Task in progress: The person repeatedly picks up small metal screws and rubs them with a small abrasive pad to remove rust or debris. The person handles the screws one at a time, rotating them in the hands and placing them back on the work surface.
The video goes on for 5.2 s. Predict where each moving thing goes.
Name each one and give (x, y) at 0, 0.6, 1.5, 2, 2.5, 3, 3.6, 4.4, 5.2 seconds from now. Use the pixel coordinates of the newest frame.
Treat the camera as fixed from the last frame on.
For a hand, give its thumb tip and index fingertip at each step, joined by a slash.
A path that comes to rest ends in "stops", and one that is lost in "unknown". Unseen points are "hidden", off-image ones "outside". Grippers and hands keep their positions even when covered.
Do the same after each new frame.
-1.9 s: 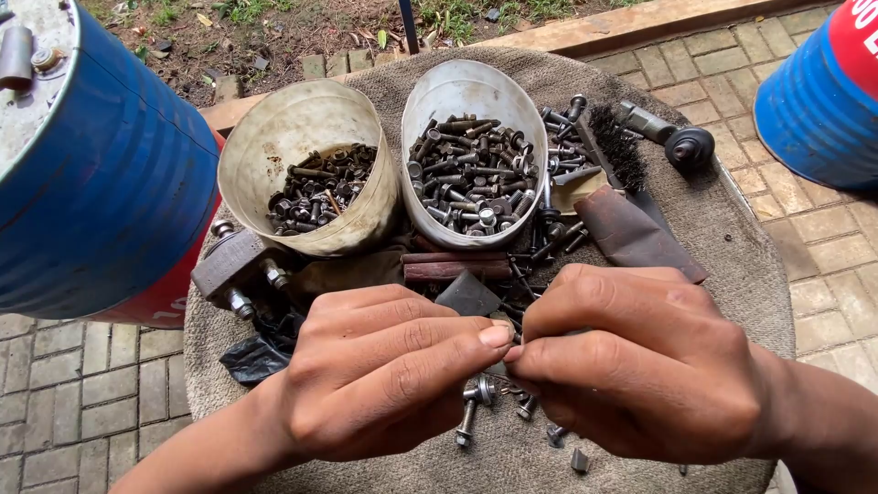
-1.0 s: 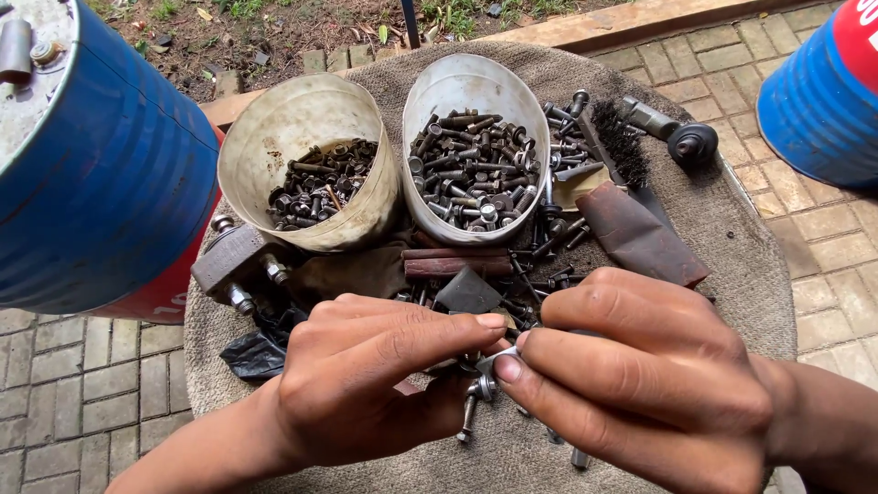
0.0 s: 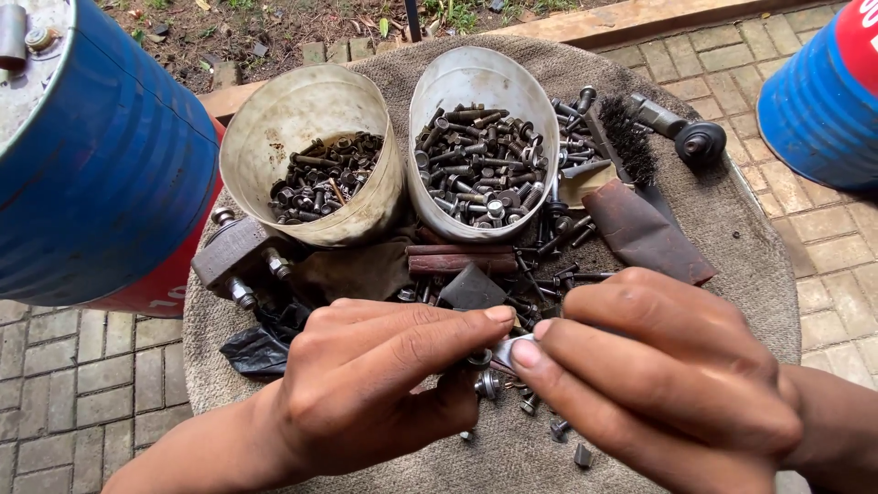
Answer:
small hex-head metal screw: (480, 355) hidden hidden hidden hidden hidden (494, 368) (486, 349) (478, 378)
small dark gray sandpaper piece: (510, 351) hidden hidden hidden hidden hidden (593, 373) (588, 347) (574, 311)
left hand: (473, 353)/(501, 315) (486, 373)/(510, 315) (478, 384)/(509, 344) (471, 379)/(520, 341) (471, 378)/(519, 341) (471, 379)/(525, 351) (492, 359)/(501, 329) (500, 365)/(480, 325) (483, 419)/(519, 301)
right hand: (551, 373)/(529, 355) (555, 388)/(526, 357) (545, 398)/(525, 367) (543, 386)/(531, 362) (560, 391)/(535, 366) (528, 403)/(539, 383) (505, 393)/(515, 367) (570, 340)/(515, 281) (579, 324)/(536, 314)

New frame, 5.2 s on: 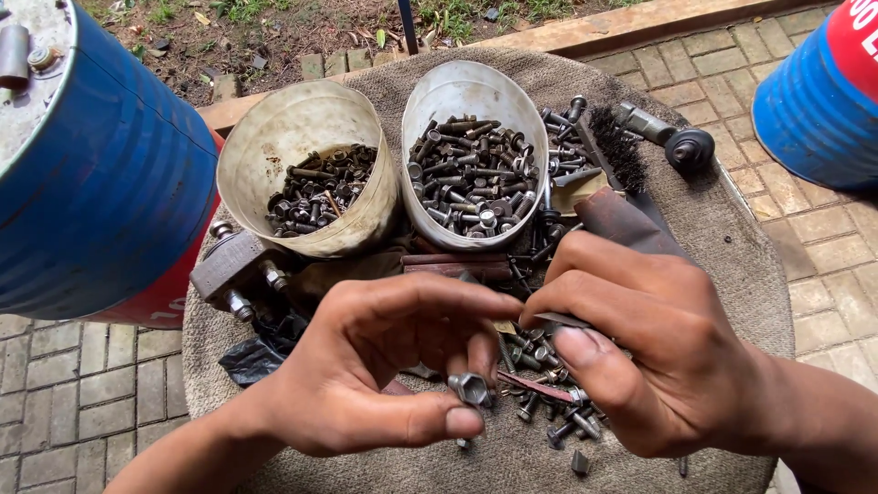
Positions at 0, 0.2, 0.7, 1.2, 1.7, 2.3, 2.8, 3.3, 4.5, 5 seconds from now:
small hex-head metal screw: (471, 388) (472, 392) (460, 379) (484, 365) (491, 366) (495, 365) (496, 364) (494, 369) (502, 363) (500, 364)
small dark gray sandpaper piece: (562, 321) (541, 308) (545, 302) (537, 369) (573, 361) (534, 362) (519, 363) (521, 336) (516, 375) (518, 374)
left hand: (476, 429)/(510, 312) (478, 431)/(518, 292) (463, 421)/(489, 286) (492, 375)/(475, 331) (485, 382)/(481, 349) (481, 389)/(480, 374) (469, 381)/(486, 370) stops
right hand: (566, 334)/(527, 324) (539, 319)/(520, 234) (547, 304)/(553, 210) (553, 410)/(487, 333) (498, 384)/(490, 358) (539, 390)/(526, 371) (533, 375)/(509, 334) (536, 354)/(523, 314) (534, 390)/(528, 363) (534, 386)/(530, 365)

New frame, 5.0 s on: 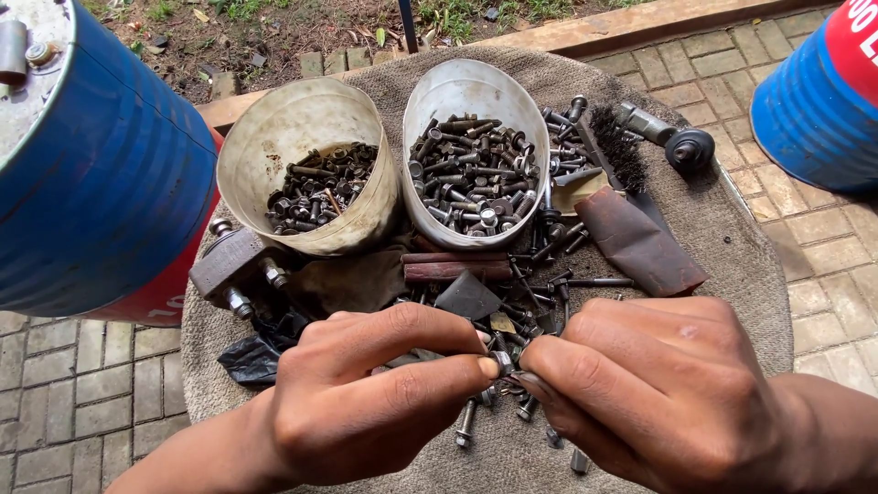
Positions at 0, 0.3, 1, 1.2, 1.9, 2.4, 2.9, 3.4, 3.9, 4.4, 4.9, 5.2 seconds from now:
small hex-head metal screw: (501, 361) (501, 362) (504, 362) (505, 360) (500, 362) (499, 356) hidden hidden hidden (457, 452) (541, 474) (541, 474)
small dark gray sandpaper piece: (519, 372) (520, 369) (520, 375) (520, 374) (562, 361) (552, 353) (537, 381) (529, 363) (511, 390) (493, 416) (478, 306) (514, 279)
left hand: (467, 376)/(489, 365) (470, 376)/(491, 369) (481, 378)/(493, 367) (480, 374)/(495, 363) (484, 378)/(487, 367) (485, 375)/(483, 356) (486, 402)/(507, 371) (472, 407)/(525, 384) (475, 416)/(528, 392) (467, 399)/(504, 400) (460, 320)/(480, 293) (491, 444)/(473, 404)
right hand: (535, 383)/(531, 363) (541, 378)/(533, 359) (535, 388)/(536, 380) (534, 384)/(532, 374) (551, 375)/(551, 368) (532, 377)/(503, 328) (554, 403)/(525, 370) (545, 418)/(536, 389) (546, 414)/(535, 397) (512, 420)/(504, 402) (498, 305)/(504, 294) (509, 282)/(528, 271)

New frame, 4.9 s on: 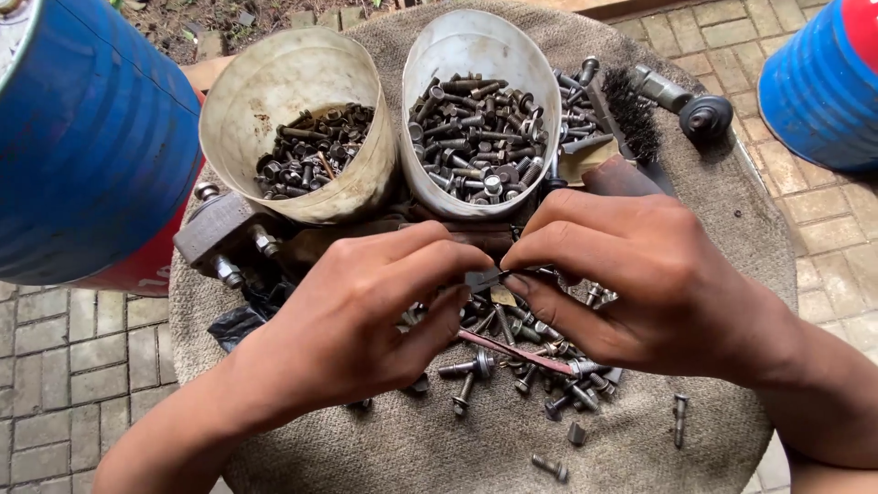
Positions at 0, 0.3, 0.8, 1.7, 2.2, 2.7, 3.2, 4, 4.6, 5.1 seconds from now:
small hex-head metal screw: (550, 468) (550, 468) hidden hidden hidden (513, 307) (500, 299) stops
small dark gray sandpaper piece: (484, 279) (524, 250) (519, 246) (446, 269) (479, 248) (517, 287) (533, 328) (512, 324) (508, 332) (505, 339)
left hand: (464, 293)/(487, 265) (491, 418)/(474, 379) (559, 438)/(537, 432) (441, 238)/(448, 229) (446, 233)/(453, 160) (500, 329)/(488, 278) (502, 311)/(501, 264) (493, 353)/(481, 292) (493, 355)/(475, 304) (493, 355)/(480, 303)
right hand: (506, 277)/(513, 266) (519, 253)/(540, 241) (505, 256)/(518, 242) (451, 299)/(467, 294) (498, 254)/(477, 252) (532, 299)/(529, 281) (544, 339)/(545, 319) (514, 338)/(537, 327) (517, 337)/(543, 331) (514, 345)/(545, 342)

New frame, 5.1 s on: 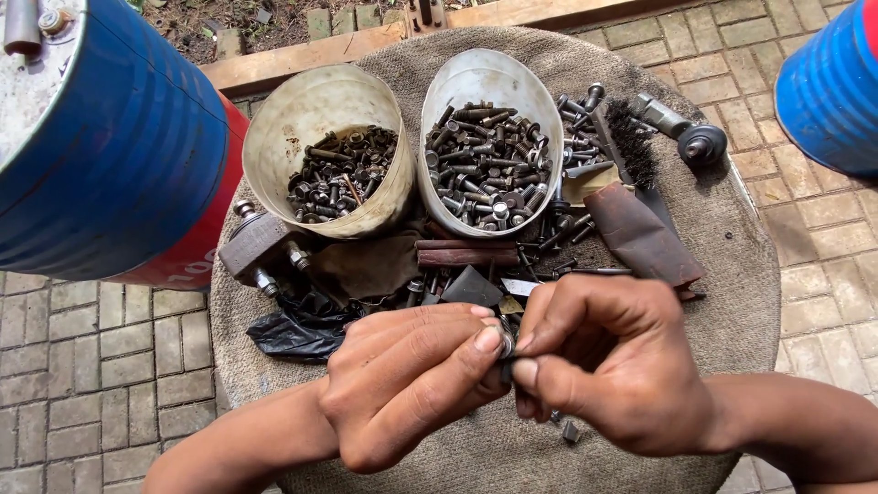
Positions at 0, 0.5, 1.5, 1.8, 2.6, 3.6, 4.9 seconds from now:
small hex-head metal screw: (503, 343) (502, 351) (483, 332) (485, 328) (497, 328) (502, 331) (499, 335)
small dark gray sandpaper piece: (510, 362) (524, 359) (509, 337) (512, 330) (509, 346) stops
left hand: (500, 377)/(491, 338) (503, 373)/(482, 332) (491, 351)/(462, 313) (493, 349)/(470, 312) (501, 353)/(485, 314) (500, 352)/(499, 308) (497, 359)/(488, 319)
right hand: (517, 368)/(543, 366) (531, 369)/(541, 360) (516, 359)/(516, 330) (525, 344)/(517, 316) (515, 343)/(543, 337) (517, 349)/(547, 344) (523, 339)/(548, 338)

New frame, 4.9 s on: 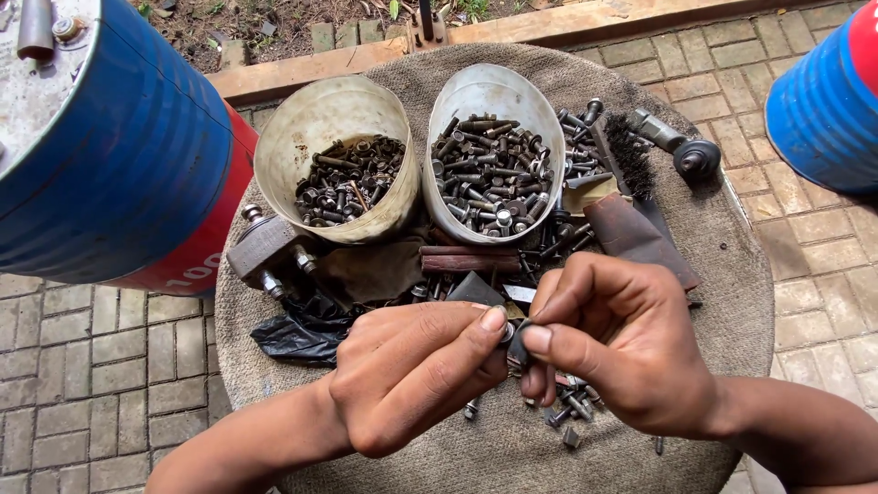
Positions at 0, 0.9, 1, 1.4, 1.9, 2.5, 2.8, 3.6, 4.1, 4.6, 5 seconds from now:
small hex-head metal screw: (505, 332) (500, 329) (493, 322) (503, 316) (502, 307) (507, 309) (506, 301) (501, 287) (505, 287) (511, 302) (511, 325)
small dark gray sandpaper piece: (519, 346) (529, 327) (524, 338) (515, 329) (511, 327) (513, 330) (509, 327) (514, 298) (513, 300) (515, 314) (523, 318)
left hand: (503, 356)/(495, 315) (514, 334)/(499, 297) (507, 328)/(489, 292) (511, 322)/(499, 288) (508, 319)/(489, 286) (510, 319)/(498, 286) (502, 305)/(499, 277) (499, 291)/(501, 260) (493, 294)/(502, 267) (506, 306)/(514, 277) (505, 340)/(505, 316)
right hand: (527, 337)/(551, 336) (540, 320)/(558, 313) (532, 333)/(546, 326) (522, 330)/(536, 323) (516, 321)/(530, 321) (522, 324)/(555, 324) (516, 323)/(545, 319) (516, 298)/(534, 292) (517, 300)/(530, 291) (520, 317)/(537, 306) (530, 318)/(537, 308)

